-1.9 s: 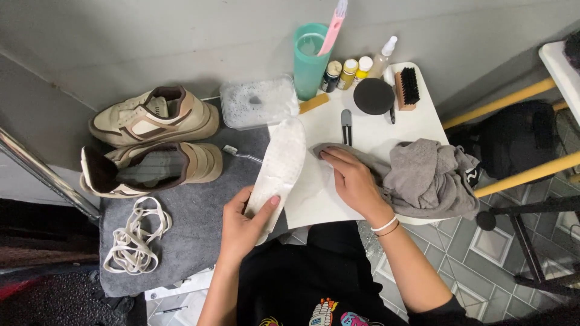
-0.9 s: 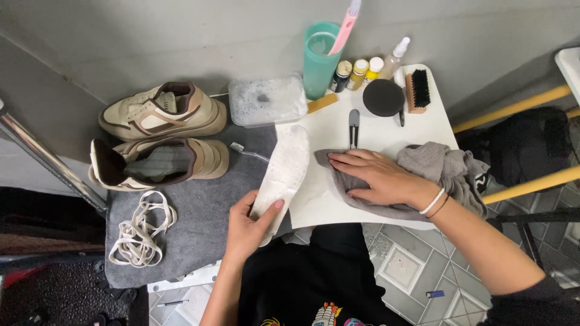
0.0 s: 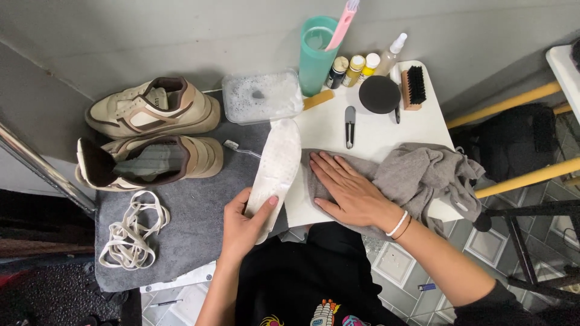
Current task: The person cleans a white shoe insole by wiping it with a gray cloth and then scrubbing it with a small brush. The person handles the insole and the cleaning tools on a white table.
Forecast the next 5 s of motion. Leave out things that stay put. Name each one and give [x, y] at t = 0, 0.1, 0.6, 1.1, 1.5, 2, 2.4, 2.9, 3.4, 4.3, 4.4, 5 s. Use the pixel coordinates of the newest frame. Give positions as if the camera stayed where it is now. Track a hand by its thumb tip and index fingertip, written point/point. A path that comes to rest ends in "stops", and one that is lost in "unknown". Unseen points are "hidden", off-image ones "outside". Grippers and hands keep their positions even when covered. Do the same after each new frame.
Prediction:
white shoe insole: [275, 177] [275, 177] [272, 176] [274, 178] [274, 179] [274, 178] [274, 177] [277, 177] [260, 182] [298, 195] [306, 197] [312, 186]
gray cloth: [406, 183] [405, 183] [401, 184] [399, 183] [395, 183] [394, 184] [404, 186] [415, 185] [393, 182] [417, 182] [420, 183] [391, 188]
left hand: [278, 198]/[272, 197] [277, 196]/[271, 196] [275, 193]/[270, 195] [275, 196]/[269, 196] [274, 199]/[268, 199] [277, 195]/[268, 189] [278, 197]/[270, 189] [281, 199]/[269, 187] [264, 202]/[242, 183] [299, 216]/[281, 188] [304, 220]/[289, 193] [304, 216]/[291, 210]
right hand: [315, 201]/[309, 166] [313, 202]/[308, 166] [303, 197]/[301, 162] [298, 185]/[296, 157] [294, 168]/[291, 144] [302, 168]/[290, 149] [321, 192]/[310, 175] [343, 213]/[334, 197] [307, 162]/[294, 150] [366, 211]/[349, 195] [363, 200]/[360, 184] [303, 209]/[299, 209]

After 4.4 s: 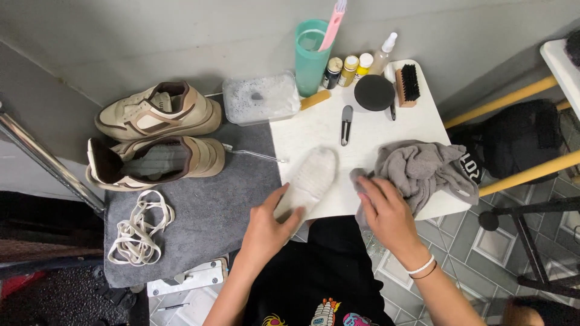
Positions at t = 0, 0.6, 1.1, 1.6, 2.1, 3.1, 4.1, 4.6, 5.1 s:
white shoe insole: [304, 191] [311, 183] [308, 187] [307, 188] [309, 188] [303, 207] [306, 192] [305, 203] [298, 216]
gray cloth: [415, 176] [388, 182] [387, 181] [392, 180] [394, 181] stops
left hand: [303, 214]/[288, 189] [303, 211]/[291, 207] [300, 210]/[288, 207] [302, 211]/[289, 208] [305, 214]/[291, 208] [295, 233]/[281, 235] [302, 221]/[289, 222] [303, 228]/[287, 236] [292, 237]/[278, 245]
right hand: [361, 195]/[357, 179] [302, 204]/[299, 205] [306, 187]/[310, 192] [319, 160]/[324, 169] [321, 159]/[325, 167] [325, 164]/[322, 159] [303, 188]/[308, 192] [323, 157]/[326, 158] [325, 158]/[327, 159]

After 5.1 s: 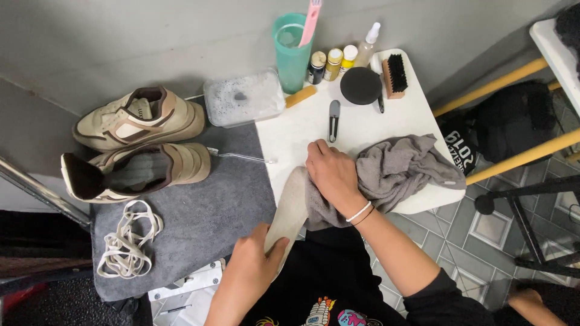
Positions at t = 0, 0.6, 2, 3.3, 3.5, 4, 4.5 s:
white shoe insole: [289, 219] [295, 196] [288, 221] [299, 206] [298, 214] [282, 228] [294, 198]
left hand: [285, 241]/[271, 250] [296, 221]/[284, 226] [283, 246]/[255, 258] [299, 230]/[288, 234] [297, 237]/[283, 245] [276, 257]/[259, 262] [295, 221]/[286, 227]
right hand: [314, 156]/[317, 158] [287, 191]/[295, 191] [312, 155]/[314, 152] [314, 154]/[312, 153] [313, 153]/[312, 153] [316, 154]/[316, 156] [294, 193]/[292, 188]

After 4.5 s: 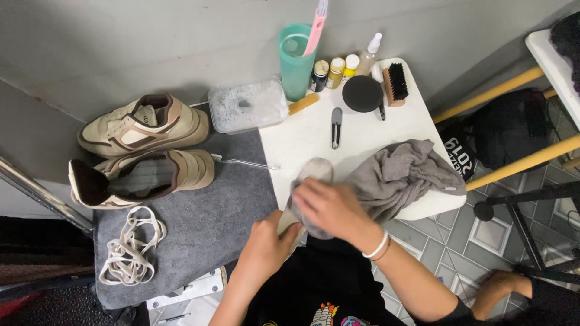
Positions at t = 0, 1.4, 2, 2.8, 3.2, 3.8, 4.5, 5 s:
white shoe insole: [297, 204] [274, 202] [286, 208] [291, 206] [303, 209] [320, 185] [329, 159] [338, 142]
gray cloth: [391, 180] [389, 178] [399, 198] [414, 191] [423, 187] stops
left hand: [298, 227]/[289, 233] [269, 253]/[265, 233] [253, 234]/[249, 228] [259, 188]/[259, 205] [277, 175]/[277, 181] [314, 210]/[299, 170] [323, 200]/[324, 211] [336, 184]/[334, 181]
right hand: [298, 199]/[296, 194] [317, 224]/[322, 169] [421, 186]/[425, 169] [457, 154]/[448, 150] [363, 200]/[362, 184] [339, 189]/[333, 186] [349, 190]/[354, 208] [347, 182]/[349, 185]

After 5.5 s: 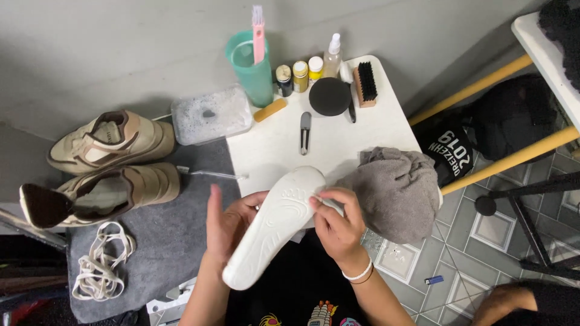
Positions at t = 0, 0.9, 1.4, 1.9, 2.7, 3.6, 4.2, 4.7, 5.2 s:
white shoe insole: [274, 225] [244, 239] [271, 243] [303, 224] [307, 245] [227, 227] [230, 239] [210, 240] [199, 233]
gray cloth: [394, 192] [394, 192] [394, 192] [367, 199] [364, 199] [351, 193] [356, 193] [398, 194] [360, 191]
left hand: [211, 192]/[279, 195] [237, 240]/[238, 219] [262, 233]/[268, 209] [290, 206]/[300, 190] [301, 243]/[312, 205] [224, 244]/[223, 204] [213, 234]/[239, 209] [187, 232]/[224, 207] [175, 227]/[209, 208]
right hand: [314, 195]/[312, 206] [293, 218]/[290, 212] [327, 212]/[331, 177] [315, 210]/[310, 204] [305, 217]/[299, 215] [280, 219]/[278, 220] [294, 218]/[285, 210] [336, 179]/[338, 173] [286, 149]/[282, 150]

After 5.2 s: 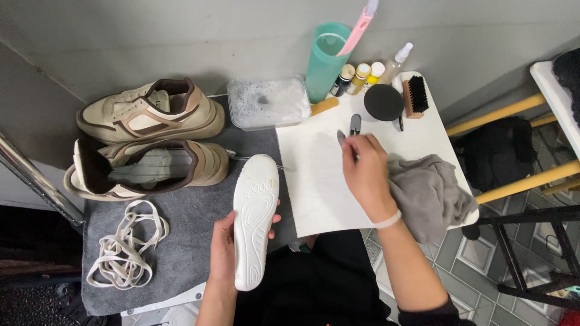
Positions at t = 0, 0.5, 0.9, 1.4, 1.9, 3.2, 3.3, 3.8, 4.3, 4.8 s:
white shoe insole: [256, 220] [255, 217] [255, 216] [253, 218] [254, 218] [233, 242] [241, 244] [261, 224] [287, 225] [292, 197]
gray cloth: [428, 195] [403, 180] [398, 180] [401, 186] [411, 188] [442, 188] stops
clear-handled toothbrush: [246, 158] [246, 158] [246, 158] [246, 158] [246, 158] [260, 165] [256, 162] [295, 105] [287, 95] [288, 94]
left hand: [234, 211]/[265, 196] [236, 210]/[269, 198] [235, 210]/[268, 196] [233, 211]/[265, 197] [235, 210]/[266, 197] [214, 239]/[254, 221] [234, 246]/[256, 229] [262, 216]/[260, 195] [274, 206]/[278, 211] [273, 220]/[221, 191]
right hand: [348, 145]/[344, 146] [310, 134]/[307, 131] [295, 155]/[285, 152] [310, 185]/[300, 180] [357, 211]/[349, 204] [264, 176]/[263, 159] [262, 172]/[258, 162] [301, 114]/[293, 103] [300, 97]/[302, 109] [297, 98]/[302, 107]

